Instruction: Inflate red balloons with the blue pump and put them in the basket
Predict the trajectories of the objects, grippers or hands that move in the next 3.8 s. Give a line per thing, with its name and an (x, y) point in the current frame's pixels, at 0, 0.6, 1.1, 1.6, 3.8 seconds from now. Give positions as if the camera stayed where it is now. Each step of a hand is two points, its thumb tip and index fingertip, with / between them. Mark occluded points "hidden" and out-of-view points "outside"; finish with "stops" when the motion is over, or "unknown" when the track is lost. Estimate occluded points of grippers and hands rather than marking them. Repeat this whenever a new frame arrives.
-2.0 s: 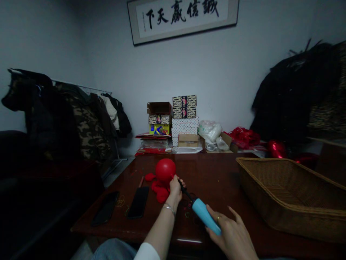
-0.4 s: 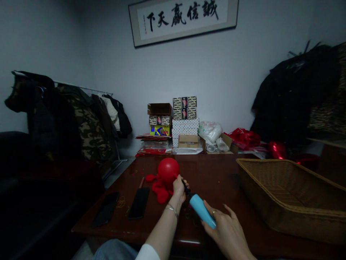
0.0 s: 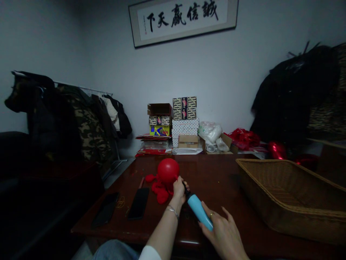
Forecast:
blue hand pump: (196, 207) (208, 223) (196, 202) (197, 207) (209, 221)
left hand: (181, 176)/(182, 180) (175, 171)/(176, 177) (181, 174)/(183, 179) (181, 176)/(182, 180) (174, 173)/(175, 177)
right hand: (206, 223)/(201, 204) (223, 248)/(213, 222) (206, 217)/(201, 200) (206, 223)/(201, 204) (223, 243)/(214, 219)

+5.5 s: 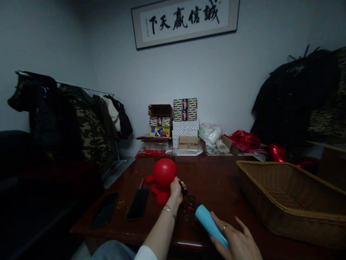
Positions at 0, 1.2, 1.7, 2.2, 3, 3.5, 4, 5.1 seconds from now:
blue hand pump: (204, 216) (209, 223) (196, 204) (196, 208) (203, 214) (195, 206) (205, 222) (197, 208)
right hand: (215, 236)/(209, 215) (221, 246)/(214, 222) (204, 218)/(200, 201) (204, 224)/(200, 206) (213, 233)/(208, 213) (202, 218)/(199, 203) (218, 246)/(210, 221) (205, 224)/(201, 205)

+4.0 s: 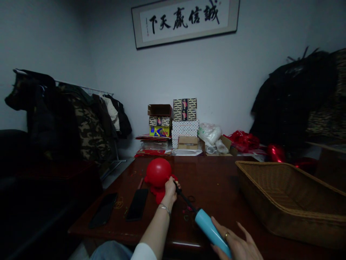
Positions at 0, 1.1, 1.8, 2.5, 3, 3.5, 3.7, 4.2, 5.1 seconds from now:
blue hand pump: (204, 222) (196, 208) (206, 222) (193, 206) (207, 224) (200, 211) (196, 204) (202, 215) (197, 207)
right hand: (217, 246)/(209, 221) (204, 224)/(200, 205) (217, 242)/(211, 219) (201, 220)/(198, 203) (220, 249)/(212, 222) (210, 228)/(205, 209) (205, 218)/(200, 200) (212, 237)/(207, 213) (205, 221)/(202, 204)

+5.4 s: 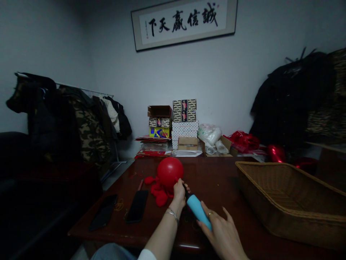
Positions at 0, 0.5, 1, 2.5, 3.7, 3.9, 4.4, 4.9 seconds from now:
inflated red balloon: (170, 172) (164, 172) (166, 170) (164, 169) (165, 173) stops
blue hand pump: (196, 207) (207, 224) (207, 221) (204, 216) (207, 221) (198, 210) (194, 207) (208, 223)
left hand: (182, 179)/(183, 182) (176, 177)/(176, 181) (178, 177)/(179, 180) (178, 177)/(179, 180) (177, 176)/(178, 180) (179, 178)/(180, 180) (178, 177)/(179, 180) (174, 173)/(175, 177)
right hand: (203, 220)/(200, 203) (219, 250)/(213, 223) (218, 243)/(211, 220) (214, 235)/(208, 214) (219, 245)/(213, 221) (206, 225)/(203, 207) (202, 220)/(198, 202) (220, 247)/(213, 223)

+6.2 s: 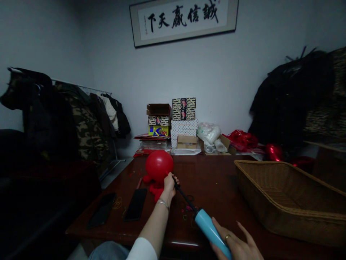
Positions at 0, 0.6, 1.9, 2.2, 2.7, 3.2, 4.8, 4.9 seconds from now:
inflated red balloon: (159, 166) (165, 168) (167, 167) (163, 170) (159, 166) (167, 168) stops
blue hand pump: hidden (189, 202) (190, 200) (193, 206) (203, 222) (191, 201) stops
left hand: (173, 171)/(173, 175) (177, 176)/(178, 178) (178, 175)/(179, 178) (177, 175)/(178, 178) (173, 172)/(173, 176) (178, 175)/(179, 179) stops

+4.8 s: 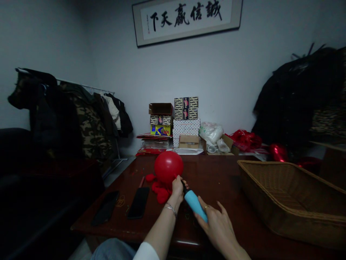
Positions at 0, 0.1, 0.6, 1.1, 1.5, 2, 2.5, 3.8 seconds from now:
inflated red balloon: (169, 168) (168, 168) (169, 169) (165, 169) (160, 172) (171, 169) (172, 170) (184, 172)
blue hand pump: (193, 201) (193, 202) (196, 204) (203, 211) (223, 203) (222, 201) (227, 206) (227, 206)
left hand: (181, 176)/(182, 179) (181, 176)/(182, 179) (182, 177)/(183, 179) (177, 176)/(178, 177) (175, 177)/(176, 180) (179, 179)/(178, 186) (179, 182)/(179, 189) (190, 189)/(193, 194)
right hand: (200, 212)/(198, 198) (200, 213)/(198, 199) (202, 217)/(200, 202) (212, 228)/(209, 209) (227, 212)/(229, 202) (222, 206)/(224, 195) (206, 207)/(203, 201) (194, 191)/(192, 189)

